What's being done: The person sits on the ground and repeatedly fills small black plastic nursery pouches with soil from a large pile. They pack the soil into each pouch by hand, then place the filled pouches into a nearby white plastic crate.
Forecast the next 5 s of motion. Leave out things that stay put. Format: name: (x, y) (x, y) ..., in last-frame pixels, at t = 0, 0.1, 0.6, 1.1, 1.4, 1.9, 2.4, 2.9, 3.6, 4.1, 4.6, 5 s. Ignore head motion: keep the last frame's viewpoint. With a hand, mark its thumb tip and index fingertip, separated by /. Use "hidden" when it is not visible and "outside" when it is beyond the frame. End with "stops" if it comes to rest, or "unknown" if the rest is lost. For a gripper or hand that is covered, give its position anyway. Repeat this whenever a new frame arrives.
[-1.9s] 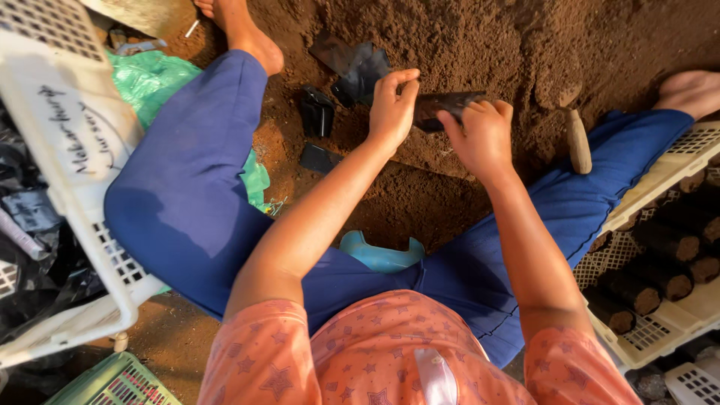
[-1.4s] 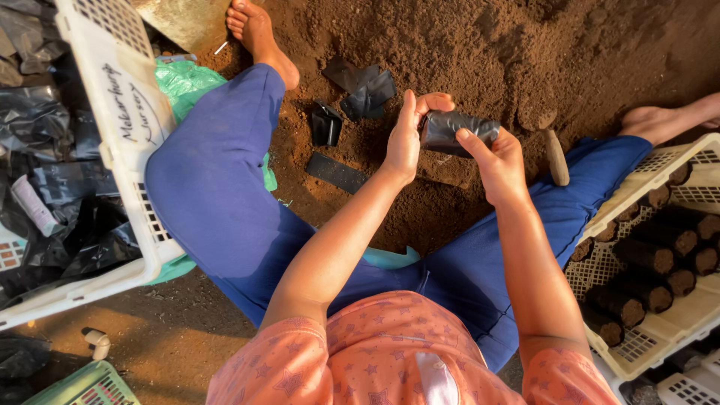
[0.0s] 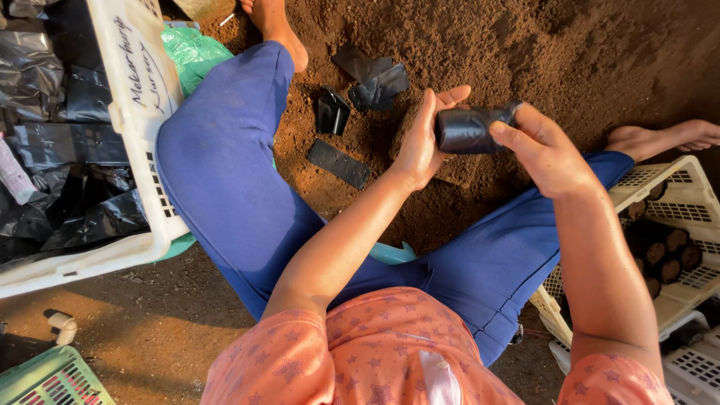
black plastic nursery pouch: (475, 129) (481, 121) (494, 130) (497, 127) (478, 134) (472, 149) (496, 187) (462, 144) (465, 148) (470, 144) (461, 142) (462, 133)
left hand: (424, 90)/(468, 91) (424, 97)/(467, 95) (450, 132)/(479, 102) (462, 113)/(456, 110) (446, 109)/(457, 97) (443, 130)/(464, 138) (466, 181)/(485, 162) (460, 47)/(470, 49) (533, 36)/(535, 35) (457, 140)/(472, 141) (448, 141)/(451, 133) (453, 132)/(457, 113)
right hand: (494, 126)/(489, 121) (492, 134)/(494, 119) (508, 131)/(506, 123) (509, 130)/(517, 132) (489, 126)/(490, 128) (478, 169)/(490, 159) (516, 188)/(524, 183) (470, 152)/(479, 144) (559, 66)/(536, 64) (560, 96)/(531, 90) (525, 92)/(518, 97) (519, 84)/(513, 94)

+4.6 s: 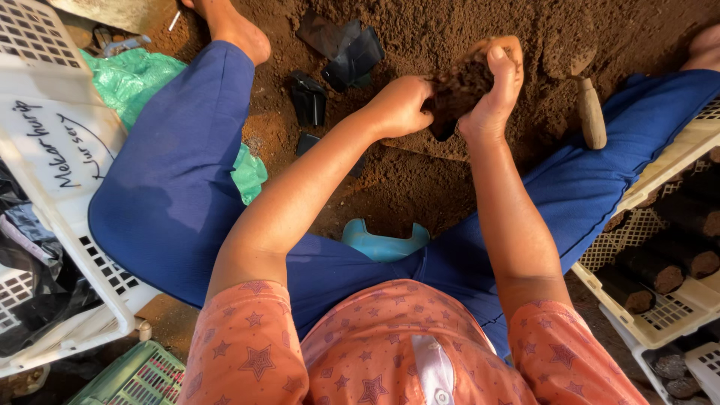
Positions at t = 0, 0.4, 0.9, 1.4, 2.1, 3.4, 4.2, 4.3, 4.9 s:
black plastic nursery pouch: (443, 116) (443, 106) (450, 94) (446, 103) (448, 98) (440, 89) (430, 88) (428, 89) (424, 93)
left hand: (428, 118)/(431, 108) (431, 107)/(435, 82) (432, 101)/(425, 88) (430, 102)/(442, 70) (430, 110)/(452, 73) (424, 89)/(417, 59) (415, 84)/(405, 99) (410, 85)/(401, 98) (422, 91)/(418, 84)
right hand: (497, 54)/(491, 59) (488, 46)/(484, 57) (475, 125)/(475, 87) (453, 140)/(470, 108) (467, 137)/(462, 103) (450, 99)/(465, 109) (451, 82)/(459, 93) (446, 87)/(458, 98) (485, 20)/(479, 22)

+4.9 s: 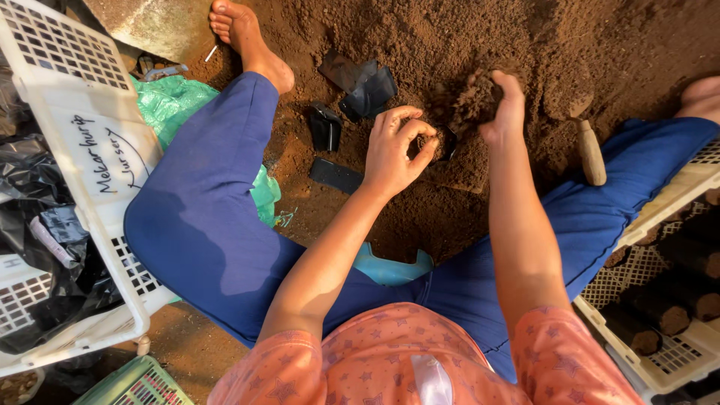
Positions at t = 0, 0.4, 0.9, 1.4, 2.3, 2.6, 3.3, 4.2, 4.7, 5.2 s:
black plastic nursery pouch: (434, 144) (445, 149) (435, 147) (436, 155) (448, 153) (447, 161) (481, 176) outside (703, 290) hidden
left hand: (433, 143)/(429, 136) (438, 164)/(441, 140) (403, 136)/(402, 123) (422, 152)/(411, 156) (426, 151)/(417, 159) (431, 149)/(420, 159) (444, 114)/(494, 136) (541, 165)/(550, 152) (457, 159)/(459, 154) (434, 160)/(442, 156)
right hand: (495, 73)/(489, 73) (515, 98)/(502, 102) (481, 107)/(489, 107) (456, 144)/(467, 150) (472, 145)/(476, 159) (468, 147)/(464, 147) (547, 136)/(474, 128) (715, 300)/outside (681, 297)/(706, 284) (678, 296)/(715, 287)

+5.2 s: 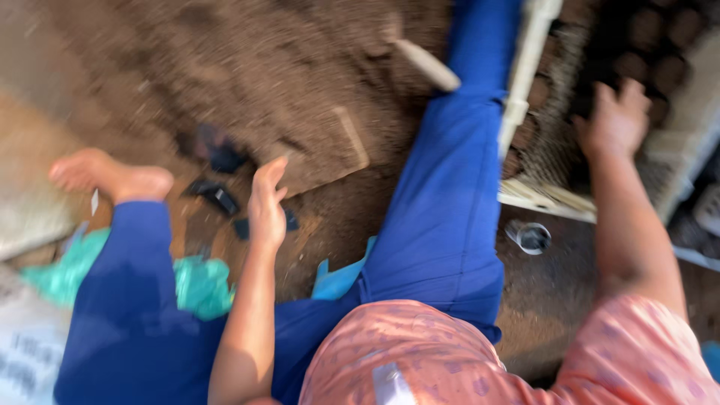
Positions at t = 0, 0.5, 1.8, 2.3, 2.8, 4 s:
black plastic nursery pouch: (213, 196) (201, 177) (175, 172) (220, 124) (253, 123) (248, 128)
left hand: (264, 175)/(281, 162) (219, 182)/(193, 186) (211, 189)/(200, 178) (218, 151)/(210, 155) (232, 144)/(213, 147) (214, 154)/(202, 177)
right hand: (580, 125)/(600, 97) (469, 75)/(473, 54) (241, 168)/(237, 158) (215, 123)/(218, 117) (261, 124)/(261, 110) (232, 137)/(258, 141)

